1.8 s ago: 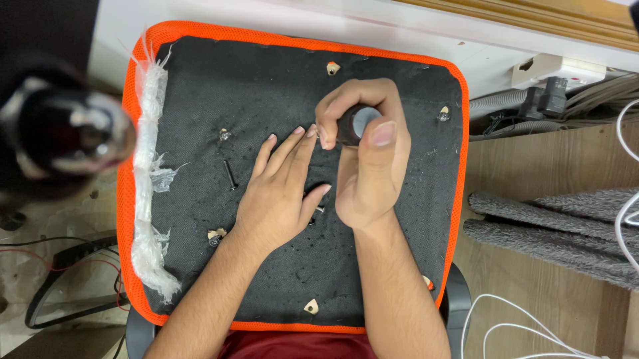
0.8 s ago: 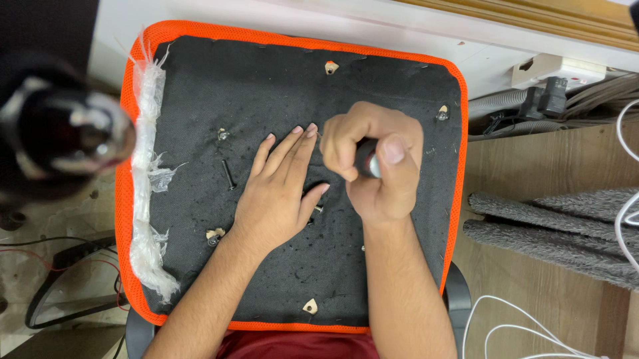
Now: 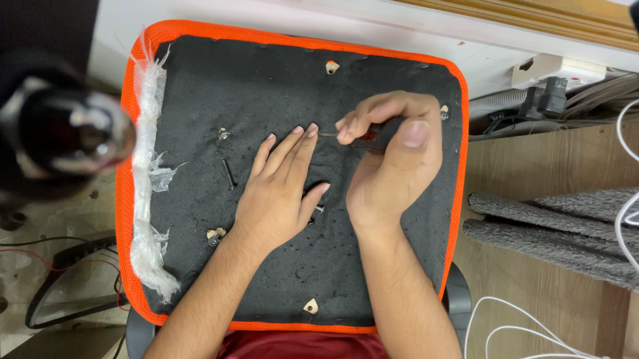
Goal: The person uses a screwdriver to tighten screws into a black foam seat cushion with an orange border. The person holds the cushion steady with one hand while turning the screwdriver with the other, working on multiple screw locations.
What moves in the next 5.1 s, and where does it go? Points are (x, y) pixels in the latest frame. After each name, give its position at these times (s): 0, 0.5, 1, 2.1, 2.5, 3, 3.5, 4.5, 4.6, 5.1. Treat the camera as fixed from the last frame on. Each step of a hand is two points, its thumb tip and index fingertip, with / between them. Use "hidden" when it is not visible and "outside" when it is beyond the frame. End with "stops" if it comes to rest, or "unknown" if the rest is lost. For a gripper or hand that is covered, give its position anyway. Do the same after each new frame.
red and black screwdriver: (375, 137) (368, 160) (405, 168) (389, 125) (369, 101) (365, 121) (357, 131) (353, 129) (353, 130) (355, 141)
left hand: (326, 186)/(311, 133) (326, 187)/(313, 135) (324, 183)/(310, 135) (329, 186)/(313, 130) (333, 148)/(331, 128) (330, 140)/(325, 138) (328, 139)/(322, 141) (329, 135)/(325, 129) (331, 136)/(324, 132) (329, 138)/(320, 134)
right hand: (415, 136)/(372, 135) (401, 160)/(360, 160) (452, 150)/(391, 176) (438, 143)/(393, 107) (361, 122)/(348, 101) (341, 133)/(339, 117) (332, 137)/(339, 124) (331, 134)/(331, 124) (329, 136)/(335, 121) (332, 140)/(334, 132)

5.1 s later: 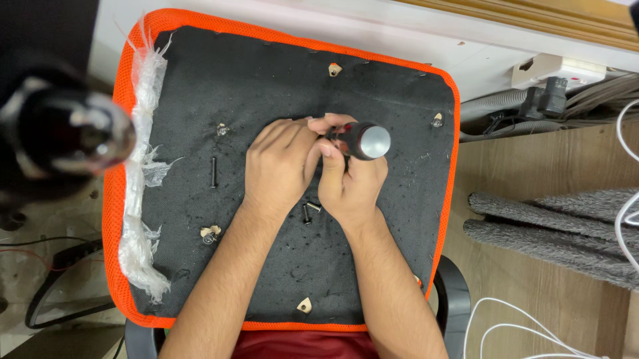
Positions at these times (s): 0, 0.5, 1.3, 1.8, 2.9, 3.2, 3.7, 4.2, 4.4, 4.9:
red and black screwdriver: (349, 139) (358, 138) (345, 134) (363, 144) (346, 139) (351, 143) (358, 148) (356, 137) (366, 132) (364, 134)
left hand: (324, 137)/(314, 132) (322, 139)/(321, 135) (323, 138)/(317, 133) (322, 139)/(317, 134) (318, 137)/(318, 124) (318, 139)/(319, 124) (318, 138)/(322, 116) (324, 142)/(323, 120) (325, 139)/(322, 126) (326, 139)/(320, 130)
right hand: (326, 138)/(328, 130) (322, 137)/(334, 129) (324, 137)/(332, 135) (323, 140)/(338, 129) (325, 143)/(340, 118) (321, 142)/(349, 129) (317, 146)/(360, 121) (330, 141)/(356, 117) (337, 136)/(370, 104) (333, 137)/(347, 122)

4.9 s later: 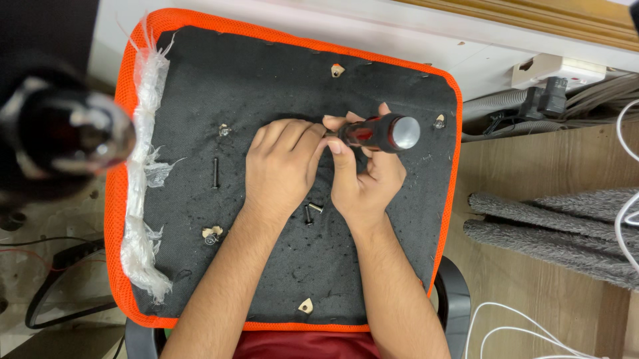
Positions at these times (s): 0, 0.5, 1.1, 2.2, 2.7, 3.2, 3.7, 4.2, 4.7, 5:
red and black screwdriver: (365, 134) (339, 143) (343, 149) (346, 150) (362, 154) (363, 159) (365, 148) (358, 145) (364, 153) (390, 159)
left hand: (327, 139)/(321, 130) (321, 141)/(316, 136) (323, 139)/(316, 136) (318, 138)/(315, 129) (320, 136)/(320, 127) (320, 137)/(320, 126) (323, 135)/(317, 117) (325, 138)/(319, 103) (322, 136)/(317, 113) (322, 136)/(316, 113)
right hand: (334, 137)/(348, 122) (319, 146)/(351, 124) (321, 149)/(340, 135) (317, 142)/(326, 121) (315, 140)/(336, 121) (318, 138)/(334, 116) (320, 137)/(334, 132) (325, 139)/(338, 129) (325, 141)/(329, 127) (342, 140)/(341, 123)

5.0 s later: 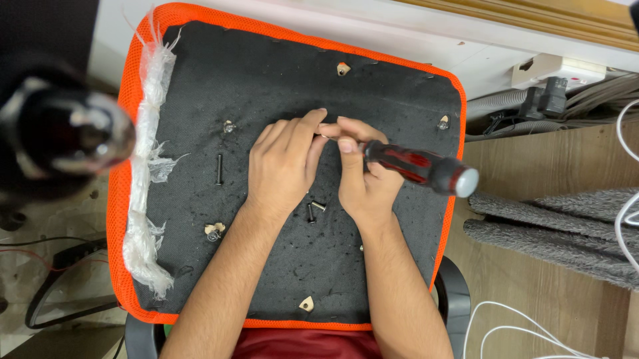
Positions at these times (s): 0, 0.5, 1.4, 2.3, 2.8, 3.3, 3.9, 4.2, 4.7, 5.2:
red and black screwdriver: (392, 158) (449, 116) (340, 118) (320, 125) (331, 125) (335, 127) (317, 132) (415, 157) (386, 178) (374, 182)
small silver screw: (317, 139) (314, 143) (327, 154) stops
left hand: (325, 134)/(319, 111) (314, 142)/(309, 132) (326, 155)/(324, 134) (325, 155)/(284, 103) (326, 155)/(289, 102) (326, 156)/(288, 100) (325, 155)/(292, 102) (324, 156)/(310, 118) (326, 155)/(322, 148) (327, 155)/(323, 148)
right hand: (345, 138)/(344, 121) (395, 116)/(379, 117) (349, 151)/(353, 147) (344, 164)/(347, 159) (346, 168)/(349, 165) (343, 173)/(345, 166) (334, 171)/(338, 168) (376, 181)/(370, 171) (342, 157)/(335, 153) (330, 157)/(333, 153)

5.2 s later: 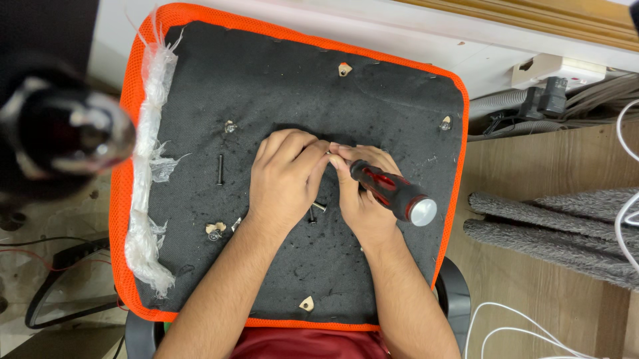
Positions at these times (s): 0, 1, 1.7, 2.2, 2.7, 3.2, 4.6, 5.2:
red and black screwdriver: (376, 182) (369, 137) (373, 155) (370, 164) (385, 157) (385, 158) (392, 153) (389, 145)
right hand: (332, 157)/(336, 152) (342, 146)/(333, 145) (334, 152)/(336, 149) (337, 153)/(330, 147) (341, 152)/(339, 143) (340, 152)/(337, 146) stops

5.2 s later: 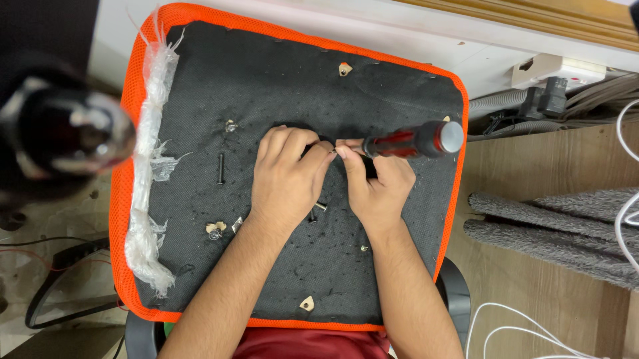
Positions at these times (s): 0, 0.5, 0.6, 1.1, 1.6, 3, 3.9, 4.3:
red and black screwdriver: (392, 145) (396, 138) (396, 144) (389, 157) (387, 158) (404, 141) (391, 162) (370, 178)
right hand: (344, 146)/(344, 144) (338, 148)/(342, 144) (338, 151)/(339, 145) (344, 148)/(344, 143) (344, 149)/(343, 146) (342, 148)/(343, 139) (345, 148)/(347, 146) (332, 157)/(335, 150)

